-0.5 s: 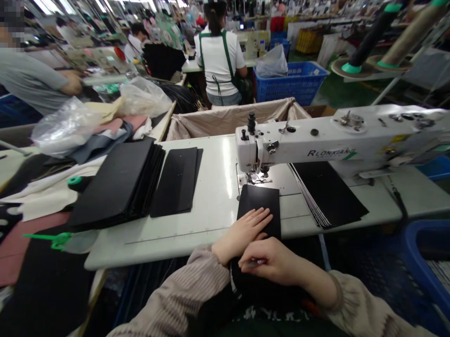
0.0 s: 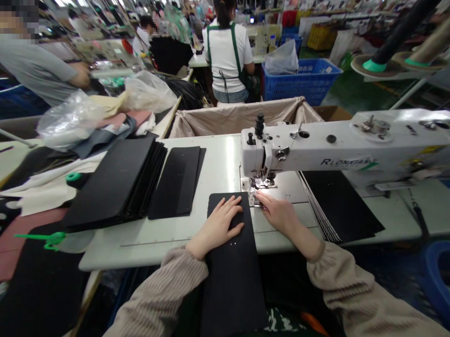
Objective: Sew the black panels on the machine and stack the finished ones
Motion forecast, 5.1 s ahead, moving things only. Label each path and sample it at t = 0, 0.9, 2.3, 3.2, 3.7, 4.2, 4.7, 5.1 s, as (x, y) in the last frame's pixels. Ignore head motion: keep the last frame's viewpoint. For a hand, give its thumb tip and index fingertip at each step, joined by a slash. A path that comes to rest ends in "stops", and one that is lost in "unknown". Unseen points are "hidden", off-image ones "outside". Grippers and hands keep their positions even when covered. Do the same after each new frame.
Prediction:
black panel with beige backing: (233, 253) (242, 233) (239, 217) (237, 191) (237, 177) (236, 167) (235, 159) (236, 159)
left hand: (243, 224)/(245, 212) (251, 212)/(255, 192) (247, 207)/(255, 200) (243, 205)/(253, 197) (242, 203)/(252, 196) (242, 201)/(251, 193) (246, 197)/(249, 185) (247, 196)/(249, 183)

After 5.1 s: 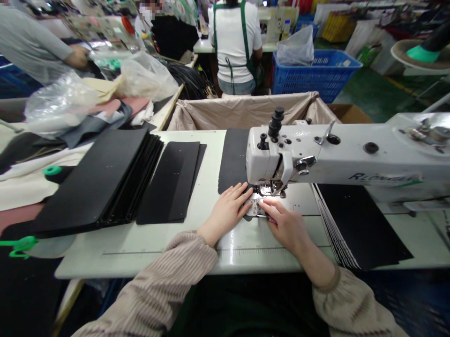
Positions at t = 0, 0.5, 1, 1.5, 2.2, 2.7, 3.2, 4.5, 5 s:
black panel with beige backing: (240, 160) (241, 159) (241, 160) (240, 161) (210, 231) (245, 243) (246, 244) (233, 305) (131, 209)
thread snips: (264, 216) (263, 216) (264, 216) (265, 214) (291, 219) (341, 270) (324, 275) (326, 255) (314, 246)
left hand: (251, 205)/(254, 190) (250, 203)/(254, 189) (252, 203)/(254, 188) (245, 196)/(249, 181) (226, 252)/(218, 227) (265, 269)/(259, 250) (305, 264)/(302, 265) (136, 290)/(147, 268) outside
right hand: (271, 218)/(260, 203) (270, 217)/(260, 203) (270, 217)/(260, 204) (269, 217)/(261, 204) (284, 223)/(275, 212) (333, 270)/(324, 261) (322, 283)/(322, 281) (311, 260)/(305, 254) (306, 256)/(296, 237)

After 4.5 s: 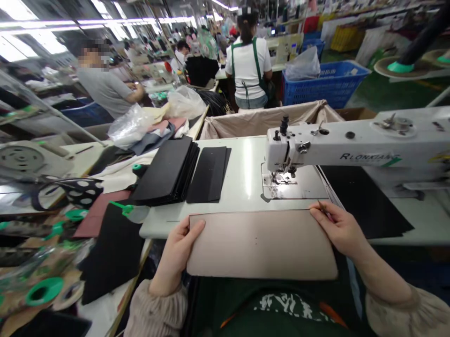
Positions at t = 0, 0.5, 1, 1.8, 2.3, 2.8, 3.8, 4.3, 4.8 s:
black panel with beige backing: (259, 244) (192, 183) (164, 167) stops
black panel with beige backing: (366, 199) (366, 199) (366, 199) (267, 247) (254, 231) (262, 225) (261, 225) (259, 214) (259, 198)
thread snips: (324, 211) (315, 205) (370, 240) (292, 218) (280, 196) stops
left hand: (202, 224)/(204, 217) (135, 187)/(130, 177) (173, 188)/(176, 179) (282, 230)/(291, 214) (265, 206)/(268, 189) (273, 204)/(274, 186) (273, 201)/(275, 185) (271, 198)/(275, 189) (270, 197)/(274, 190)
right hand: (313, 213)/(309, 214) (309, 210)/(302, 202) (367, 240)/(360, 221) (279, 220)/(275, 217) (284, 198)/(277, 187) stops

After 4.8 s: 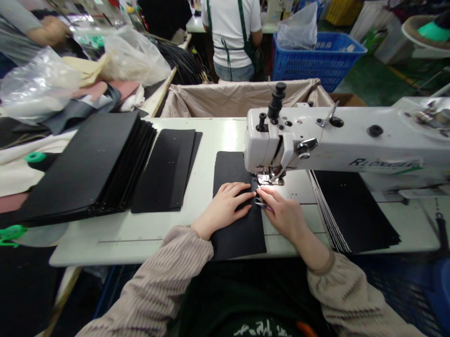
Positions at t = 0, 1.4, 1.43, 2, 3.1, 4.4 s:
black panel with beige backing: (237, 199) (237, 158) (237, 158) (237, 149) (236, 151) (239, 237)
thread snips: (262, 204) (261, 205) (261, 205) (261, 204) (260, 204) (328, 254)
left hand: (250, 206)/(256, 196) (245, 199)/(254, 191) (245, 199)/(254, 191) (249, 195)/(252, 181) (242, 191)/(253, 181) (263, 262)/(260, 239)
right hand: (266, 205)/(258, 190) (267, 206)/(259, 191) (267, 206)/(259, 191) (268, 206)/(259, 192) (268, 206)/(259, 192) (321, 254)/(315, 252)

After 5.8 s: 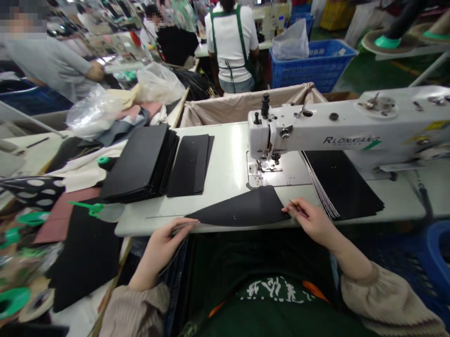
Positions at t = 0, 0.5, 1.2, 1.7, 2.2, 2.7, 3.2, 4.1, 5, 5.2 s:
black panel with beige backing: (238, 210) (223, 229) (132, 158) stops
black panel with beige backing: (342, 183) (342, 183) (342, 183) (335, 182) (243, 226) (245, 215) (248, 208) (247, 207) (245, 193) (244, 188)
thread snips: (299, 209) (288, 193) (349, 219) (337, 222) (259, 192) (266, 186) stops
left hand: (190, 228)/(194, 221) (166, 212)/(173, 206) (147, 183)/(150, 171) (189, 180)/(191, 170) (247, 208)/(253, 195) (255, 187)/(257, 175) unknown
right hand: (290, 213)/(283, 207) (275, 201)/(276, 201) (338, 221)/(337, 199) (325, 223)/(316, 218) (259, 195)/(251, 187) (270, 187)/(263, 176) stops

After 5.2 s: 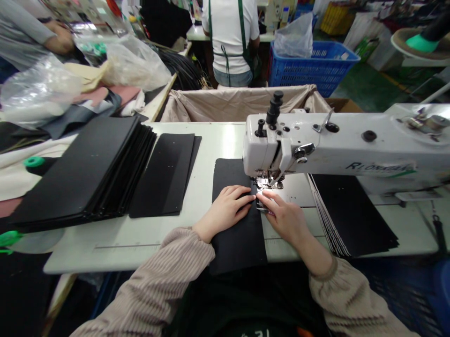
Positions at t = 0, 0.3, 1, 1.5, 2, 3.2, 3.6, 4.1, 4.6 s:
black panel with beige backing: (236, 210) (237, 198) (236, 175) (235, 164) (236, 153) (223, 170) (197, 241) (236, 238) (238, 238)
thread snips: (263, 209) (263, 209) (263, 209) (263, 210) (263, 209) (263, 206) (302, 226) (331, 266) (300, 265)
left hand: (249, 205)/(256, 198) (248, 205)/(257, 198) (246, 204)/(255, 197) (247, 202)/(255, 195) (246, 197)/(252, 185) (240, 190)/(238, 178) (209, 264)/(213, 246) (273, 265)/(278, 245) (288, 265)/(287, 260)
right hand: (268, 210)/(258, 195) (268, 210)/(258, 195) (268, 210)/(258, 195) (268, 211)/(258, 196) (269, 211)/(259, 196) (270, 209)/(260, 195) (295, 227)/(289, 219) (329, 274)/(323, 270) (302, 275)/(304, 276)

